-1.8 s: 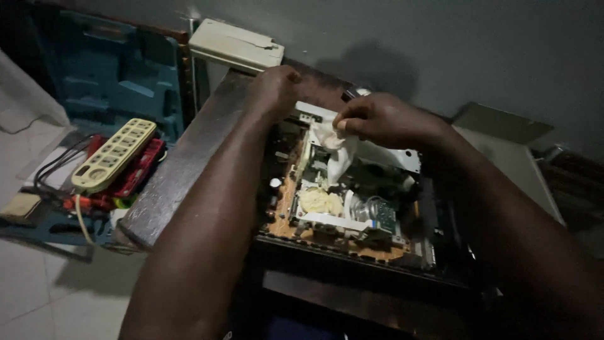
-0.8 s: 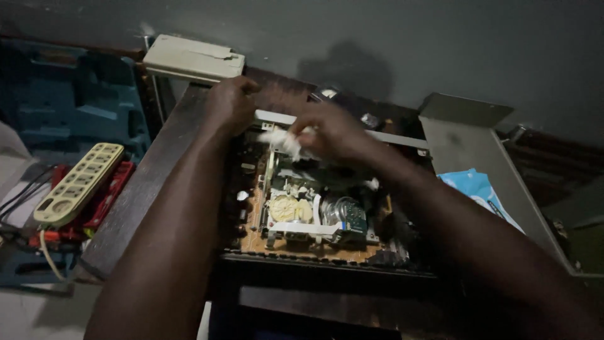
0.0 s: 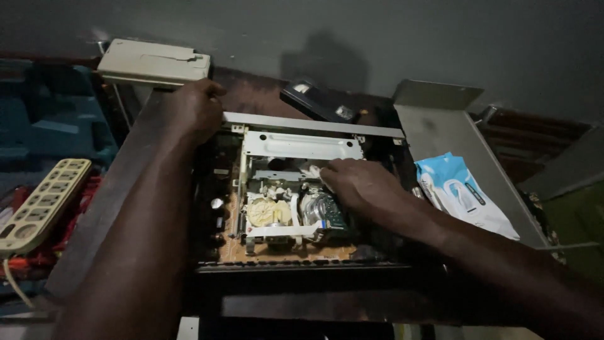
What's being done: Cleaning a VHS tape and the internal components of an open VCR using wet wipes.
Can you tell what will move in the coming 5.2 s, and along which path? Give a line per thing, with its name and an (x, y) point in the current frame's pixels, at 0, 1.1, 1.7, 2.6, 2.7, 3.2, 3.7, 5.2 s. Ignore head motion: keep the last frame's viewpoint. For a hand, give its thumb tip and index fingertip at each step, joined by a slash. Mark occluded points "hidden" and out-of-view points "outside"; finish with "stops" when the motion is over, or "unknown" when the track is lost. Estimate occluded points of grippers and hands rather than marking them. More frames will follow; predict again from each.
crumpled white wet wipe: (313, 173) hidden (296, 172) (331, 174) (331, 174) (333, 176) (371, 165) (322, 173)
right hand: (332, 188)/(323, 177) (273, 187)/(250, 177) (304, 185)/(308, 189) (339, 193)/(354, 195) (343, 193)/(357, 194) (358, 205)/(340, 181) (387, 154)/(375, 151) (338, 179)/(328, 188)

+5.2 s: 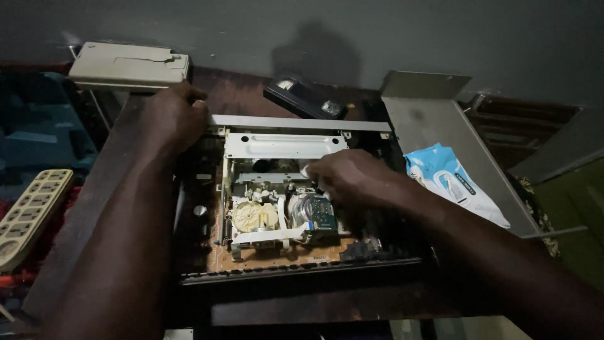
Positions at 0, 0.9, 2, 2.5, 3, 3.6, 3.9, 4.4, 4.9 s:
crumpled white wet wipe: (307, 172) (283, 138) (332, 145) (326, 155) (331, 144) (389, 131) (337, 127) (214, 108) (277, 124)
left hand: (198, 104)/(205, 97) (200, 103)/(206, 95) (212, 116)/(210, 102) (307, 157)/(325, 116) (326, 124)/(331, 130) (382, 126)/(392, 126) (324, 124)/(328, 123) (216, 126)/(220, 123) (256, 137)/(270, 118)
right hand: (324, 178)/(314, 187) (310, 134)/(287, 122) (345, 164)/(350, 159) (342, 149)/(332, 112) (401, 220)/(392, 210) (372, 216)/(367, 207) (369, 217)/(365, 210) (370, 216)/(365, 210) (384, 202)/(379, 186)

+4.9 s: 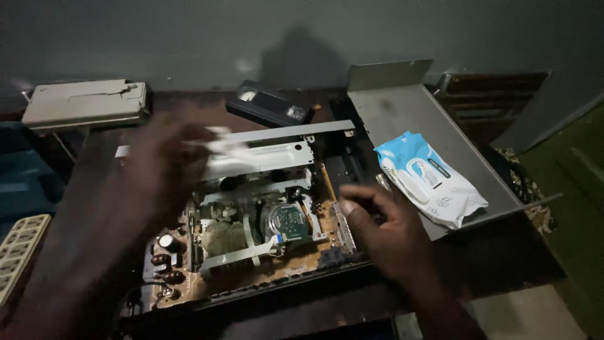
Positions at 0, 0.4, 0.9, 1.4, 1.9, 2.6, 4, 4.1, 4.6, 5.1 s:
crumpled white wet wipe: (223, 144) (336, 174) (323, 168) (335, 179) (338, 186) (342, 197) (357, 233) (355, 233) (352, 216) (345, 204)
left hand: (203, 160)/(214, 138) (325, 165)/(343, 152) (280, 161)/(288, 151) (283, 156)/(289, 153) (285, 161)/(285, 156) (284, 163)/(288, 154) (291, 162)/(290, 153) (289, 160)/(288, 151) (288, 164)/(289, 153) (285, 159)/(287, 156)
right hand: (344, 206)/(340, 189) (347, 164)/(346, 141) (326, 171)/(326, 160) (345, 199)/(346, 200) (335, 156)/(342, 159) (358, 222)/(354, 221) (362, 241)/(372, 231) (359, 238)/(371, 227) (341, 207)/(350, 195) (350, 196)/(353, 191)

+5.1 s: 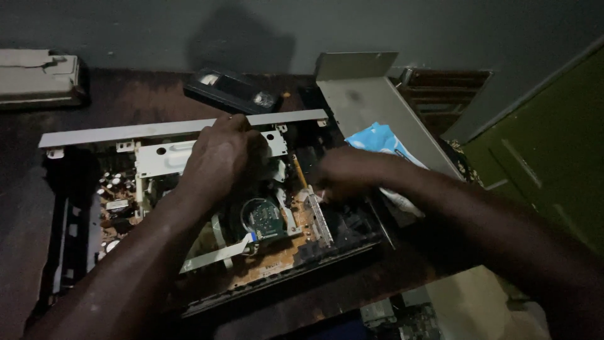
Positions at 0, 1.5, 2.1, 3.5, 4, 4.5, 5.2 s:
crumpled white wet wipe: (317, 195) hidden (307, 190) hidden (310, 193) (307, 192) (302, 192)
right hand: (322, 188)/(324, 182) (299, 205)/(292, 208) (312, 189)/(303, 182) (285, 157)/(290, 155) (302, 190)/(298, 188) (292, 157)/(293, 153) (311, 191)/(305, 194)

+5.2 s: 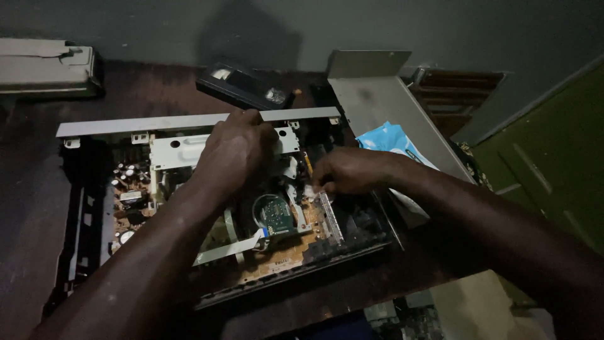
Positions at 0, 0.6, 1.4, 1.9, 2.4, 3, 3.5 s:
crumpled white wet wipe: (314, 190) (305, 211) (310, 198) (302, 219) (306, 225) (300, 220) (299, 223)
right hand: (323, 189)/(317, 192) (316, 224)/(322, 220) (316, 224)/(315, 216) (318, 224)/(308, 219) (304, 234)/(298, 222) (311, 223)/(306, 217) (306, 235)/(308, 235)

